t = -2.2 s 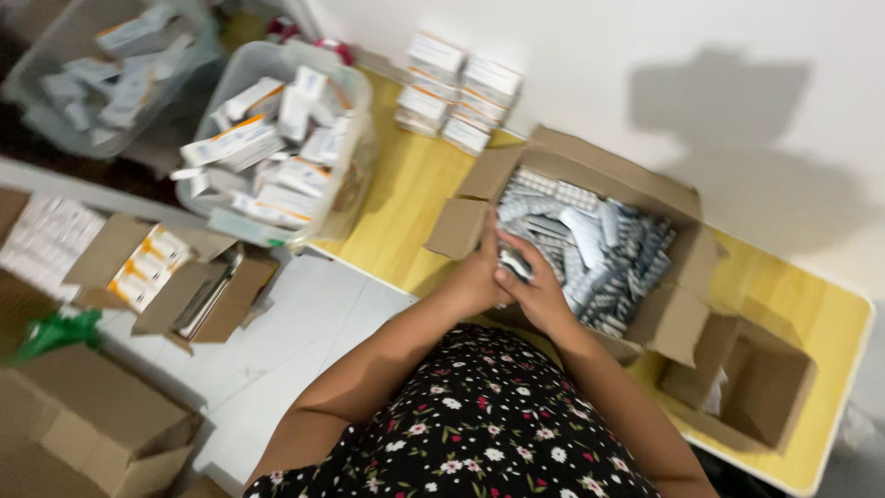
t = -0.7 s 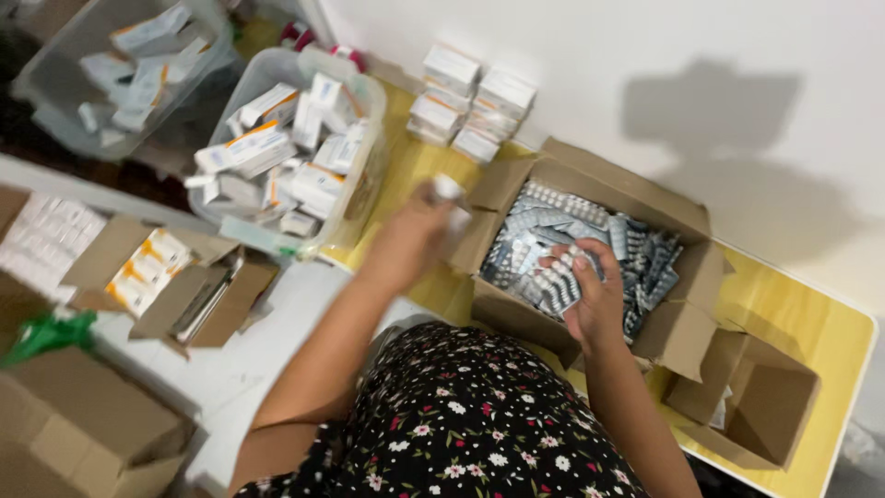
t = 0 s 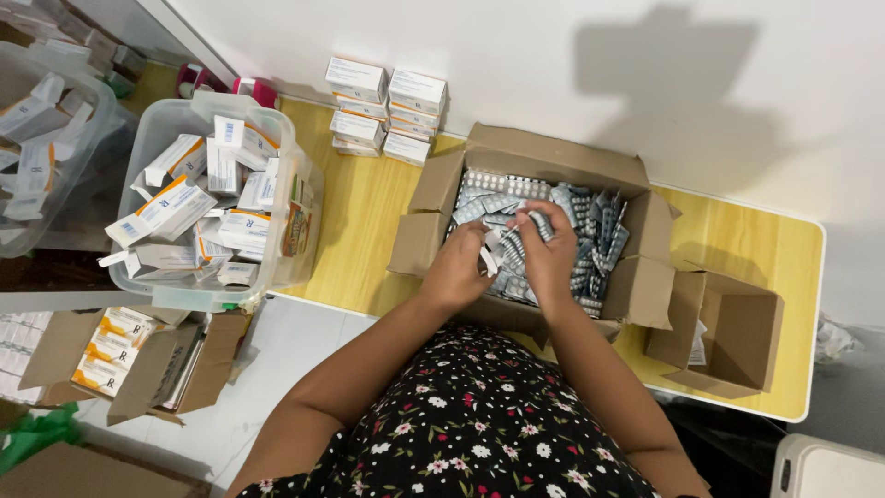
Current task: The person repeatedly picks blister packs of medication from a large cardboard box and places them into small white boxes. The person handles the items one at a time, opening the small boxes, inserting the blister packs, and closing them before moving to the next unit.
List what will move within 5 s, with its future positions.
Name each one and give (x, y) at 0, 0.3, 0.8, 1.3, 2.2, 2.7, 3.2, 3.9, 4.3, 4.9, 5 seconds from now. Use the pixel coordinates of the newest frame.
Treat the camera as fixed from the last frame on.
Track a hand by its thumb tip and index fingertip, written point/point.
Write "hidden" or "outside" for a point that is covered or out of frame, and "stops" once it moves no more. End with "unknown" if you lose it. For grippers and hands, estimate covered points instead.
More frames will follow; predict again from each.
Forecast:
stack of silver blister packs: (517, 242) (508, 229) (507, 233) (514, 244) (520, 254) (521, 254) (488, 247) hidden hidden hidden hidden
small white and orange medicine box: (488, 256) (486, 253) (479, 251) (481, 255) (484, 267) (481, 264) (466, 254) (478, 263) (481, 270) (484, 277) (486, 276)
left hand: (493, 268)/(486, 235) (495, 269)/(482, 235) (496, 269)/(472, 233) (496, 270)/(471, 244) (503, 275)/(476, 252) (507, 272)/(470, 250) (486, 262)/(459, 239) (474, 251)/(472, 221) (473, 253)/(488, 234) (495, 293)/(496, 233) (494, 294)/(499, 233)
right hand: (519, 216)/(523, 207) (497, 225)/(501, 210) (498, 219)/(505, 213) (502, 233)/(510, 219) (515, 235)/(528, 230) (521, 237)/(544, 231) (475, 251)/(480, 224) (485, 259)/(488, 233) (508, 240)/(503, 224) (507, 259)/(509, 251) (512, 254)/(511, 249)

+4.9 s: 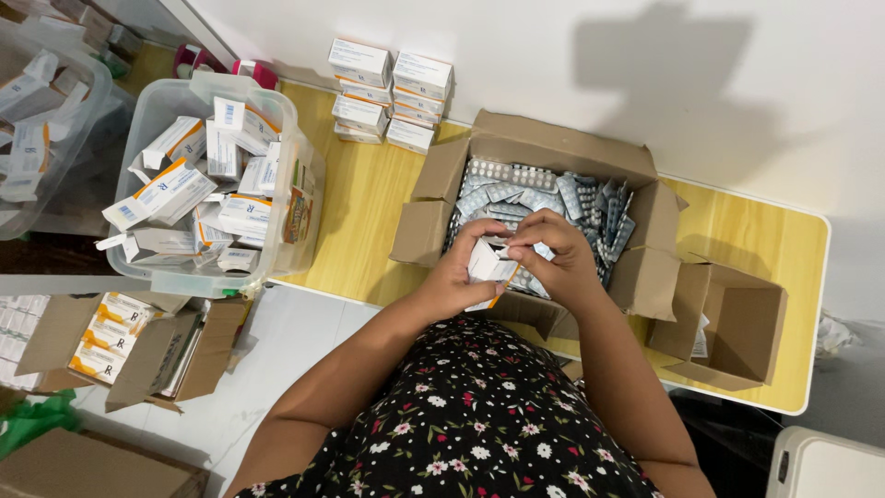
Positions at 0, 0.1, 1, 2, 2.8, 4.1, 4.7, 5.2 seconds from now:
small white and orange medicine box: (489, 273) (491, 272) (473, 259) (405, 132) stops
small white and orange medicine box: (147, 195) (147, 195) (147, 195) (147, 195) (115, 214) (481, 249) (483, 253) (489, 255)
bunch of silver blister packs: hidden hidden hidden (500, 239) (526, 229) (505, 234) (505, 255) (514, 253)
silver blister pack: hidden hidden hidden hidden hidden hidden (599, 244) (554, 269)
left hand: (499, 289)/(501, 228) (499, 290)/(504, 228) (475, 258)/(472, 226) (396, 184)/(393, 171) (186, 207)/(141, 169) (493, 229)/(507, 224) (507, 257)/(518, 226) (520, 243)/(529, 225)
right hand: (512, 254)/(514, 246) (517, 249)/(516, 245) (490, 238)/(493, 239) (500, 252)/(500, 223) (517, 231)/(526, 226) (507, 257)/(515, 250) (581, 262)/(591, 242) (573, 263)/(574, 249)

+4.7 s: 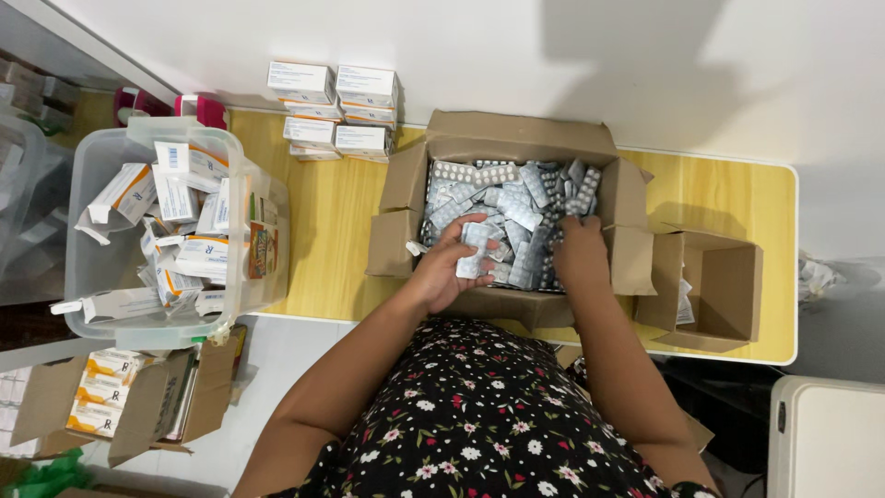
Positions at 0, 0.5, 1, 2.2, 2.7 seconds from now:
bunch of silver blister packs: (473, 249) (480, 247) (471, 253) (447, 244) (435, 238)
silver blister pack: (568, 224) (523, 257) hidden hidden hidden
silver blister pack: hidden hidden hidden (505, 214) (475, 197)
left hand: (474, 252)/(482, 219) (483, 236)/(492, 216) (481, 249)/(481, 219) (460, 237)/(453, 216) (448, 238)/(433, 207)
right hand: (553, 244)/(560, 224) (541, 247)/(540, 233) (507, 218)/(510, 202) (496, 221)/(503, 207) (471, 240)/(469, 213)

